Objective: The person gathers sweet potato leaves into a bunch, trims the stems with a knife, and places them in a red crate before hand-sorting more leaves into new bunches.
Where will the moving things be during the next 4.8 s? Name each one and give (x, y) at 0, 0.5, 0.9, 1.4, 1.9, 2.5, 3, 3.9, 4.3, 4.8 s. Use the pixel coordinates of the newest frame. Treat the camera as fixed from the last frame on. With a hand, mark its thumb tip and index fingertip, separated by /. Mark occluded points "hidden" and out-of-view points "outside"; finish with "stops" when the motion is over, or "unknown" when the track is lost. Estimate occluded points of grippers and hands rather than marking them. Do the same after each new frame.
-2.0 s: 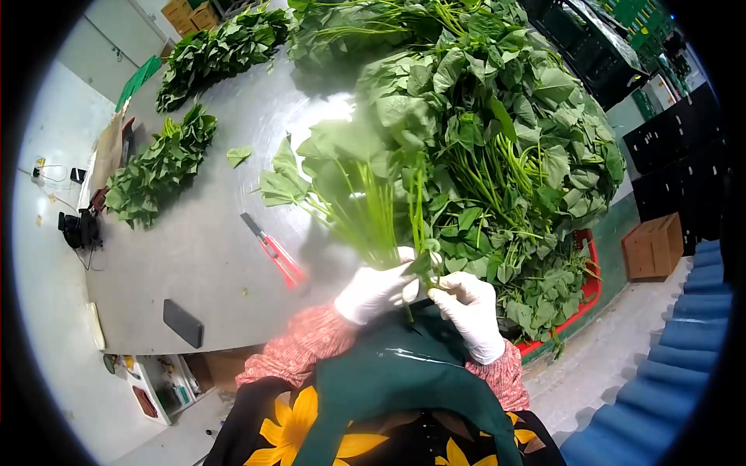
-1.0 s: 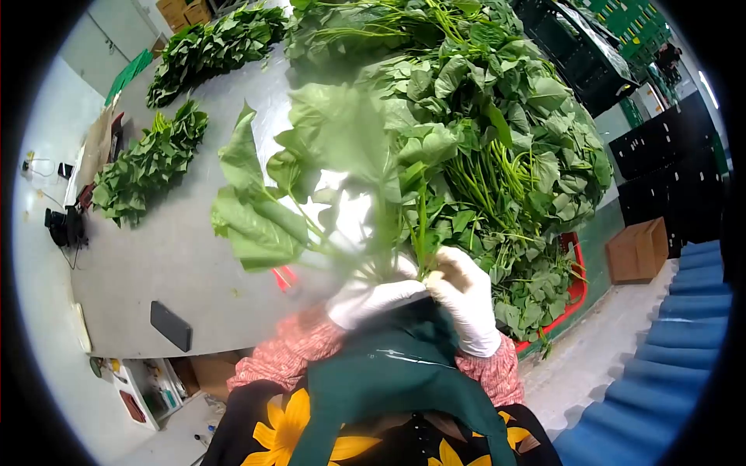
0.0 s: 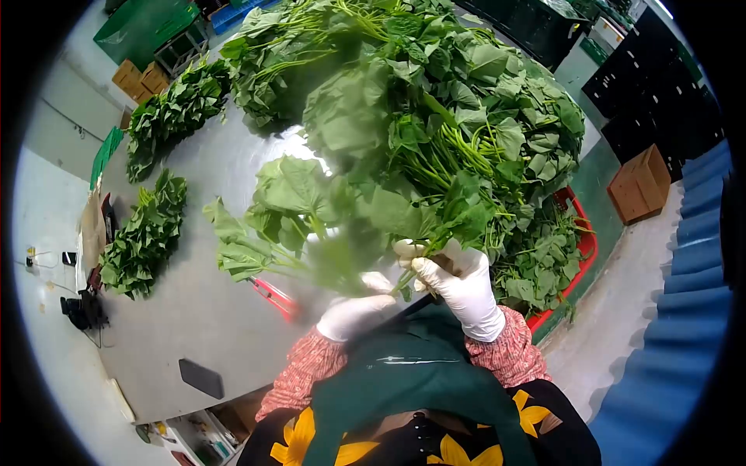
bunch of sweet potato leaves: (309, 233) (317, 242) (262, 272) (284, 243) (277, 252) (278, 246) (274, 248) (277, 249) (251, 245) (256, 238)
leafy sweet potato sprig: hidden hidden hidden hidden hidden hidden (418, 196) (369, 185) (311, 248) (308, 239)
left hand: (390, 302)/(387, 293) (392, 291)/(399, 280) (373, 268)/(386, 273) (373, 279)/(388, 281) (375, 272)/(379, 259) (371, 279)/(379, 271) (359, 271)/(367, 264) (376, 264)/(382, 254) (350, 254)/(365, 254) (340, 262)/(350, 260)
right hand: (413, 261)/(410, 250) (362, 294)/(354, 265) (437, 182)/(452, 146) (500, 133)/(492, 130) (480, 183)/(486, 169) (508, 173)/(498, 168) (473, 263)/(452, 247) (403, 276)/(413, 266) (431, 263)/(441, 257) (547, 240)/(554, 232)

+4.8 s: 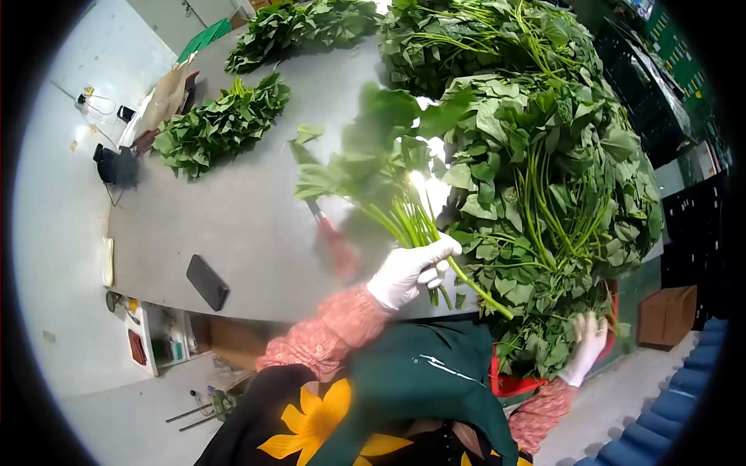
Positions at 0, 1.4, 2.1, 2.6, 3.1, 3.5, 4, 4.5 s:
bunch of sweet potato leaves: (373, 181) (371, 212) (367, 222) (338, 217) (360, 203) (353, 205) (370, 202) (375, 205)
curved sweet potato sprig: hidden hidden hidden hidden (575, 192) (600, 154) (640, 188) (548, 195)
left hand: (446, 246)/(454, 248) (456, 301)/(475, 286) (454, 334)/(471, 333) (473, 280)/(492, 273) (459, 268)/(476, 275) (460, 268)/(475, 276) (465, 273)/(477, 280) (466, 276)/(478, 281)
right hand: (593, 316)/(599, 313) (471, 298)/(457, 274) (469, 309)/(466, 302) (519, 271)/(521, 254) (582, 233)/(589, 226) (593, 238)/(596, 229) (588, 276)/(581, 265) (556, 301)/(566, 280)

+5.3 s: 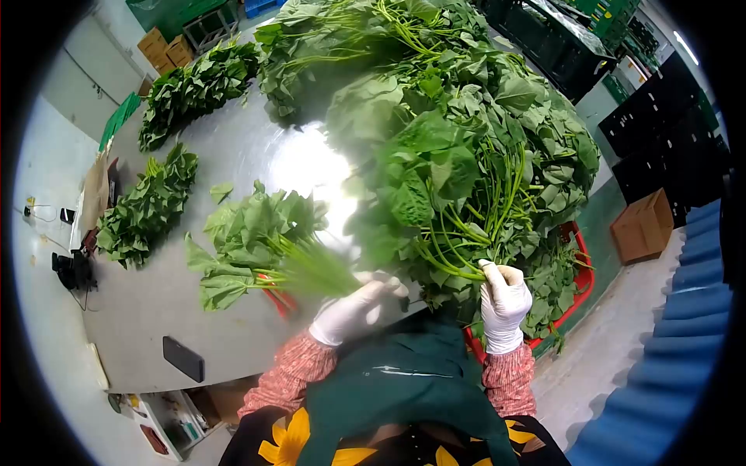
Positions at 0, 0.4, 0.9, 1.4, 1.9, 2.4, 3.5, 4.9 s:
bunch of sweet potato leaves: (268, 250) (274, 247) (285, 237) (265, 246) (275, 241) (277, 240) (287, 245) (293, 239)
curved sweet potato sprig: (422, 216) (414, 212) (431, 172) (430, 149) hidden hidden hidden hidden
thin sweet potato sprig: hidden hidden hidden hidden (570, 197) (571, 236) hidden hidden
right hand: (488, 276)/(487, 262) (495, 279)/(490, 263) (535, 293)/(553, 273) (472, 218)/(472, 207) (521, 260)/(522, 248) (560, 281)/(577, 270) (570, 248)/(548, 232) (563, 278)/(536, 260)

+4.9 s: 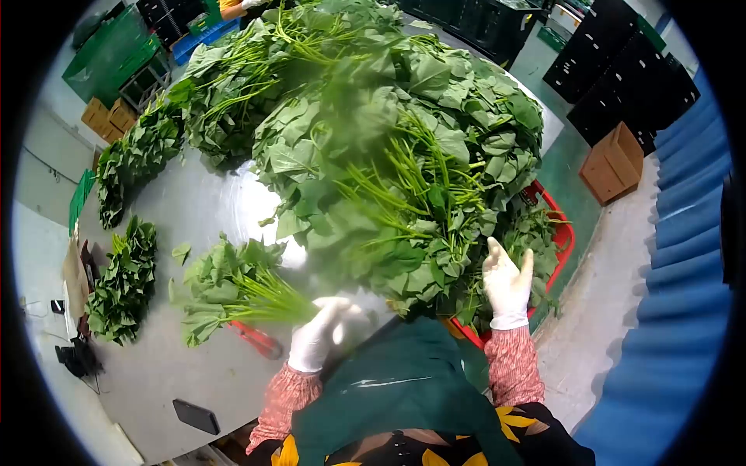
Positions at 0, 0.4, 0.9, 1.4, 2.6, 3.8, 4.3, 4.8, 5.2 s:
bunch of sweet potato leaves: (239, 289) (232, 293) (235, 287) (230, 298) (230, 296) (210, 263) (218, 249) (188, 258) (204, 274)
large sweet potato sprig: (414, 151) (409, 140) (475, 122) (406, 167) (444, 153) (331, 205) (299, 205) (257, 188) (316, 206)
left hand: (332, 304)/(346, 304) (332, 307)/(342, 305) (334, 307)/(348, 306) (328, 312)/(343, 314) (327, 309)/(340, 309) (331, 272)/(335, 261) (317, 261)/(326, 261) (274, 255)/(281, 251) (318, 287)/(317, 277)
right hand: (529, 249)/(495, 238) (417, 174)/(436, 145) (495, 164)/(476, 163) (444, 188)/(452, 175) (479, 243)/(467, 215) (366, 291)/(369, 258) (407, 264)/(380, 274) (482, 258)/(491, 232) (470, 242)/(468, 226)

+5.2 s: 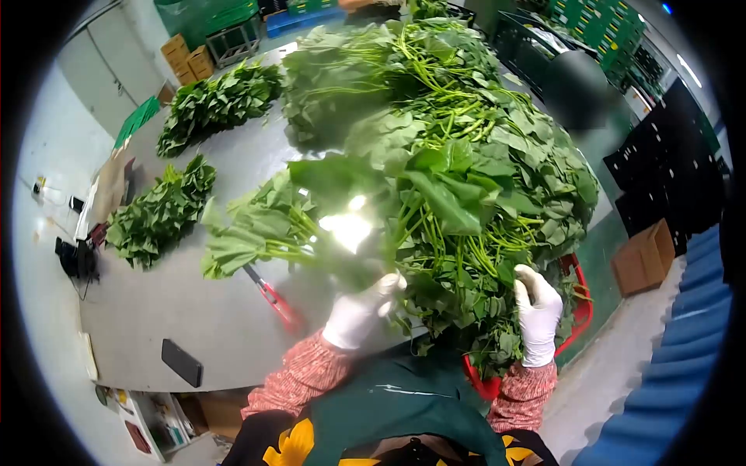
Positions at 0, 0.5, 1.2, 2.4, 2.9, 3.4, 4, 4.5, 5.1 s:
bunch of sweet potato leaves: (286, 231) (315, 245) (296, 281) (248, 279) (286, 238) (273, 248) (280, 254) (294, 249) (285, 257)
large sweet potato sprig: (414, 210) (434, 225) (433, 238) hidden hidden hidden hidden hidden hidden
thin sweet potato sprig: hidden hidden hidden (434, 224) (434, 216) (572, 240) hidden hidden hidden
leafy sweet potato sprig: hidden hidden hidden hidden hidden hidden (499, 221) (544, 224) (398, 264)
left hand: (394, 278)/(394, 270) (409, 291)/(412, 292) (425, 321)/(423, 307) (368, 279)/(382, 271) (368, 284)/(378, 286) (381, 282)/(386, 286) (384, 288)/(389, 292) (395, 293)/(400, 297) (403, 280)/(411, 293)
right hand: (522, 282)/(524, 268) (467, 272)/(463, 257) (429, 295)/(438, 286) (419, 273)/(410, 251) (447, 261)/(452, 251) (579, 281)/(587, 270) (500, 272)/(496, 261) (540, 279)/(517, 264) (423, 309)/(415, 298)

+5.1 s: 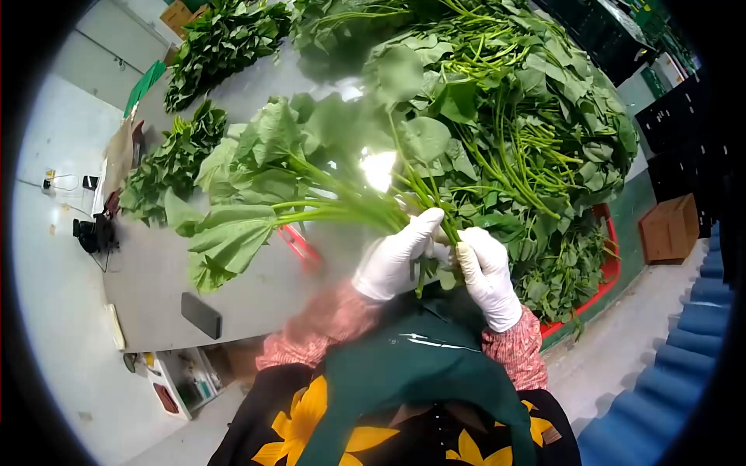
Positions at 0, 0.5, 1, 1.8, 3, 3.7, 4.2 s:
bunch of sweet potato leaves: (291, 186) (282, 182) (341, 152) (309, 155) (320, 171) (306, 140) (241, 176)
left hand: (431, 210)/(441, 227) (413, 202)/(415, 203) (419, 197)/(438, 199) (399, 189)/(417, 192) (328, 217)/(347, 240) (302, 218)/(320, 244) (370, 223)/(376, 215)
right hand: (454, 247)/(445, 234) (480, 218)/(465, 220) (448, 238)/(431, 244) (515, 230)/(493, 192) (410, 285)/(412, 270) (562, 225)/(575, 202) (524, 207)/(538, 185)

